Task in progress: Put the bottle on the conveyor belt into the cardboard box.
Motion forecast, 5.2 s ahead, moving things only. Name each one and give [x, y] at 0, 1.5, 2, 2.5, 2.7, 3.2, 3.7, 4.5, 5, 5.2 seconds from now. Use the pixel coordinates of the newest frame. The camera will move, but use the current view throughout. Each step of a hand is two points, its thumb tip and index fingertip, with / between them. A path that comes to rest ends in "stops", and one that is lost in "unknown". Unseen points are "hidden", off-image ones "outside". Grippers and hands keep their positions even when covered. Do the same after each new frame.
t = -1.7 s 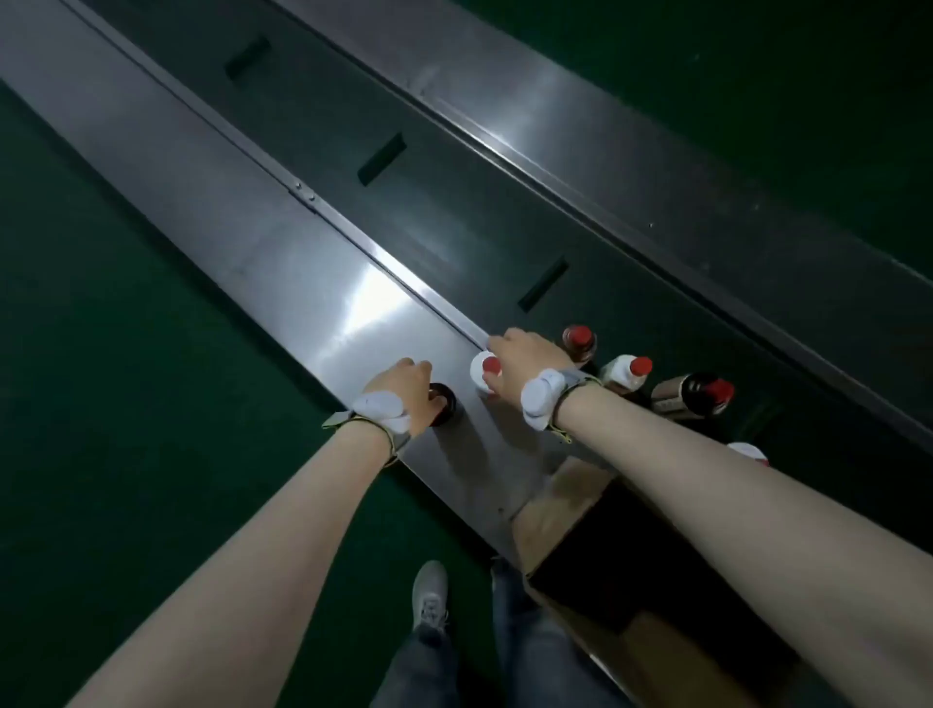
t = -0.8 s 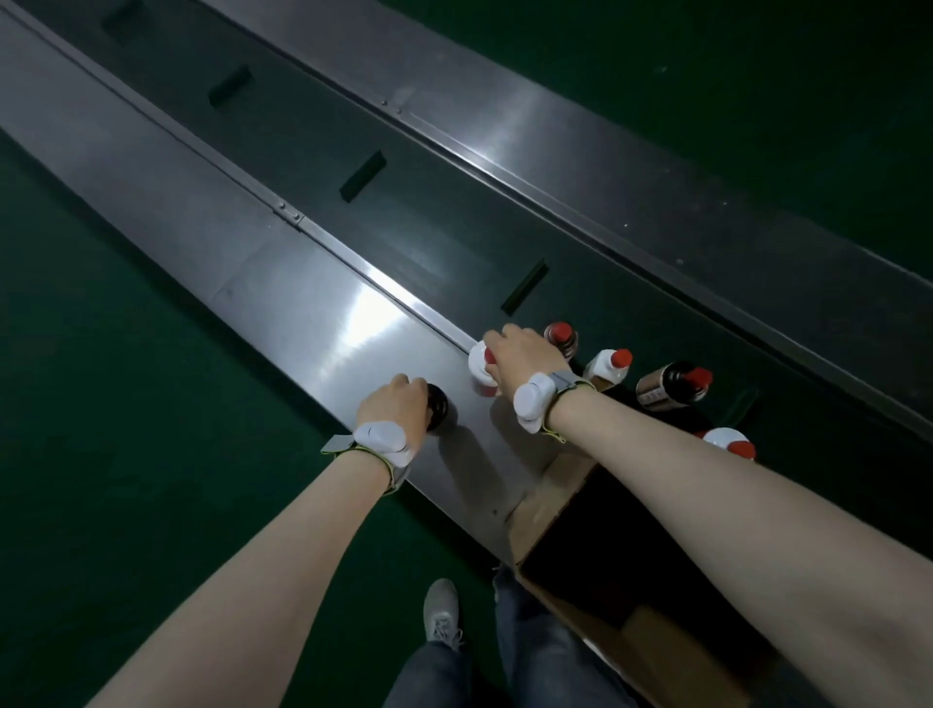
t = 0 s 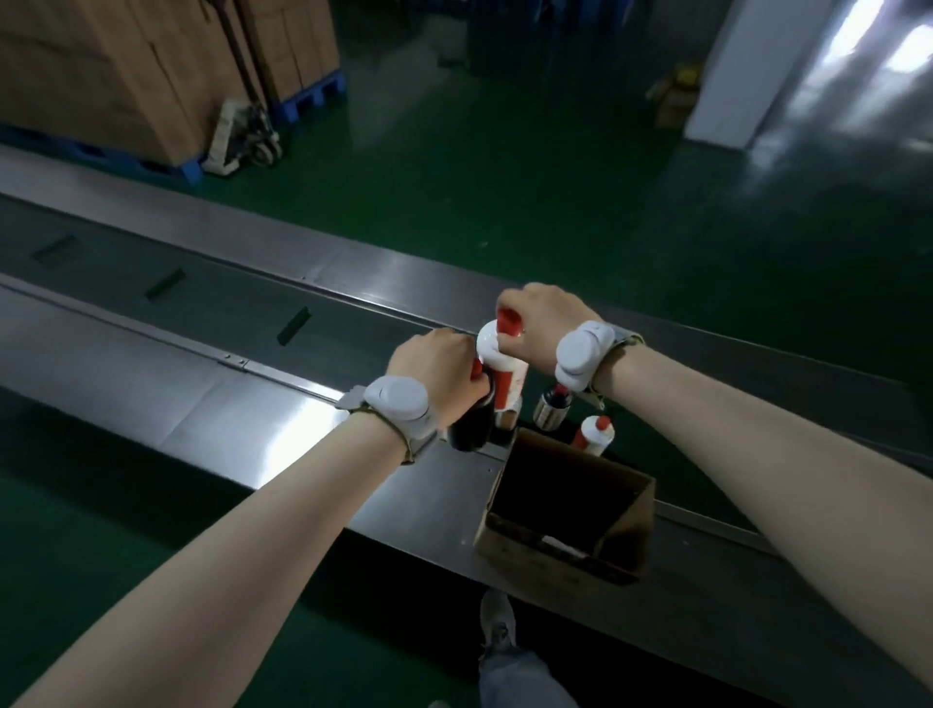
dark bottle with red cap: [471, 416] hidden hidden hidden hidden hidden hidden hidden hidden [505, 512]
round white bottle with red cap: [500, 358] [526, 467] [522, 474] [519, 480] stops
dark bottle with red cap and label: [553, 407] [553, 407] [553, 407] [553, 407] [553, 407] [553, 407] [553, 407] [559, 410] [560, 392] [557, 375]
round white bottle with red cap: [593, 436] [593, 436] [593, 436] [593, 436] [593, 436] [593, 436] [593, 436] [593, 433] [602, 412] [596, 384]
left hand: [476, 371]/[456, 380] [521, 478]/[516, 482] [516, 493]/[515, 498] [522, 495]/[520, 497] [516, 485]/[517, 488] [562, 396]/[553, 403] [557, 394]/[548, 395] [562, 395]/[559, 388] [569, 372]/[558, 367] [568, 354]/[558, 348]
right hand: [502, 332]/[508, 322] [533, 448]/[532, 449] [528, 469]/[523, 472] [532, 466]/[527, 465] [540, 452]/[539, 451] [597, 374]/[598, 382] [616, 383]/[620, 388] [612, 422]/[606, 418] [609, 395]/[617, 398] [600, 367]/[612, 369]

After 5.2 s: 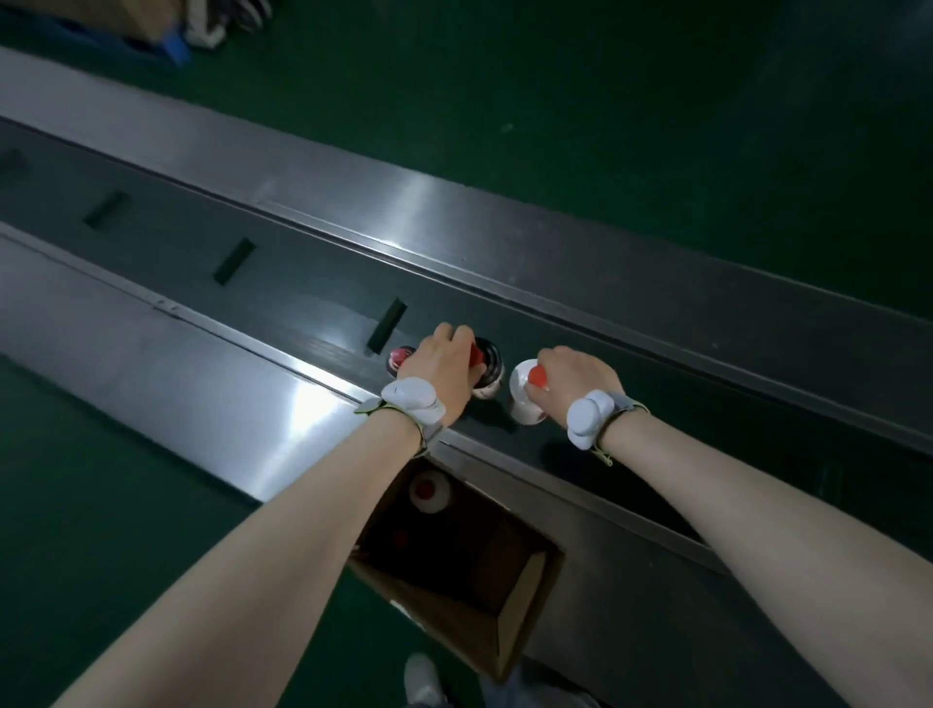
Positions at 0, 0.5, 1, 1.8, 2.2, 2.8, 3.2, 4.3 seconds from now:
dark bottle with red cap and label: [484, 368] [377, 454] [400, 607] [427, 567] [439, 571] hidden hidden [442, 566]
round white bottle with red cap: [529, 391] [436, 395] [438, 568] [459, 545] [442, 545] [464, 517] stops
left hand: [477, 357]/[466, 345] [349, 437]/[326, 427] [361, 617]/[331, 560] [409, 557]/[390, 559] [431, 568]/[415, 553] [436, 570]/[437, 566] [437, 563]/[440, 562] [392, 377]/[386, 367]
right hand: [527, 376]/[547, 378] [422, 384]/[452, 375] [406, 584]/[447, 571] [485, 569]/[474, 550] [472, 569]/[458, 573] [470, 526]/[466, 520] [468, 517]/[463, 507] [446, 360]/[450, 351]

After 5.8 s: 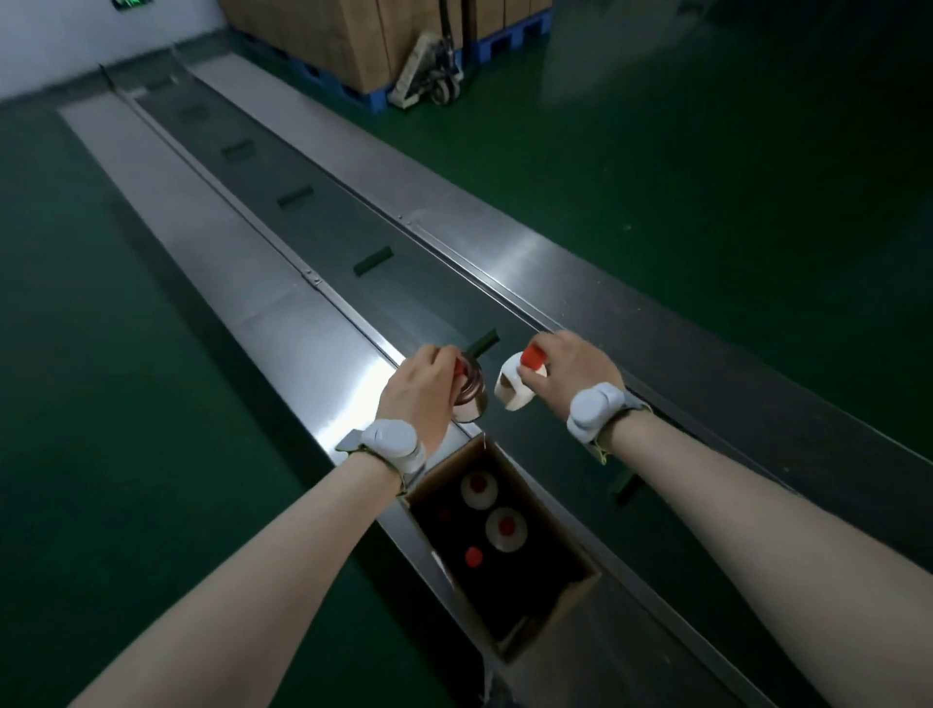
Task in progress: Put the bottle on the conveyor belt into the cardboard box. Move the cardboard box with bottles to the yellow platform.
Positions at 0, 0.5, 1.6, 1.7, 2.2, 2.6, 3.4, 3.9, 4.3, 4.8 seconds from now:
dark bottle with red cap: [446, 518] [446, 518] [446, 518] [446, 518] [446, 518] [446, 518] [446, 518] [446, 518] [466, 535] [554, 631]
round white bottle with red cap: [480, 489] [480, 489] [480, 489] [480, 489] [480, 489] [480, 489] [480, 489] [480, 489] [504, 508] [602, 599]
dark bottle with red cap and label: [474, 562] [474, 562] [474, 562] [474, 562] [474, 562] [474, 562] [474, 562] [474, 562] [489, 585] [577, 705]
round white bottle with red cap: [506, 528] [506, 528] [506, 528] [506, 528] [506, 528] [506, 528] [506, 528] [506, 528] [526, 553] [624, 665]
brown bottle with red cap: [466, 391] [487, 595] hidden hidden hidden [498, 604] [498, 604] [498, 604] [519, 641] outside
small square white bottle with red cap: [518, 380] [523, 534] hidden hidden hidden [530, 581] [530, 581] [530, 581] [552, 624] outside
open cardboard box: [499, 543] [499, 543] [499, 543] [499, 543] [499, 543] [499, 543] [499, 543] [493, 541] [518, 562] [619, 686]
left hand: [457, 374]/[453, 359] [480, 580]/[476, 550] [499, 591]/[500, 603] [501, 584]/[503, 604] [514, 586]/[511, 588] [499, 521]/[496, 512] [461, 462]/[479, 407] [453, 471]/[427, 477] [474, 485]/[454, 490] [581, 597]/[544, 592]
right hand: [521, 363]/[537, 355] [518, 501]/[535, 483] [539, 605]/[525, 568] [537, 584]/[531, 576] [547, 598]/[543, 595] [529, 545]/[531, 544] [543, 569]/[608, 531] [552, 620]/[559, 629] [568, 657]/[573, 674] outside

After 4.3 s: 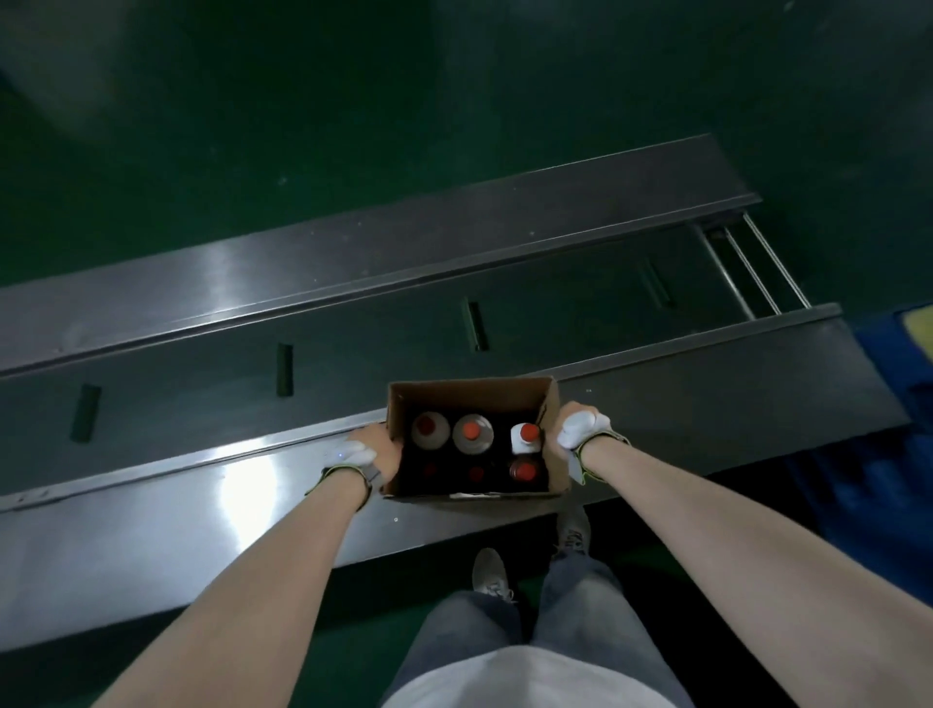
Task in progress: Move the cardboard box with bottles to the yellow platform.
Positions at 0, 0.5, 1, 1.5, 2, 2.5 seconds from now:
dark bottle with red cap: [430, 472] [535, 440] hidden hidden hidden hidden
round white bottle with red cap: [430, 429] [536, 395] [777, 394] outside outside outside
dark bottle with red cap and label: [477, 474] [586, 455] [833, 469] hidden hidden hidden
round white bottle with red cap: [472, 434] [574, 409] [795, 417] outside outside outside
brown bottle with red cap: [523, 470] [642, 465] hidden hidden hidden hidden
small square white bottle with red cap: [526, 438] [646, 430] [919, 466] outside outside outside
open cardboard box: [474, 441] [578, 416] [800, 425] outside outside outside
left hand: [396, 435]/[389, 455] [520, 398]/[503, 424] [769, 388]/[747, 413] outside outside outside
right hand: [550, 436]/[561, 439] [704, 436]/[710, 437] outside outside outside outside

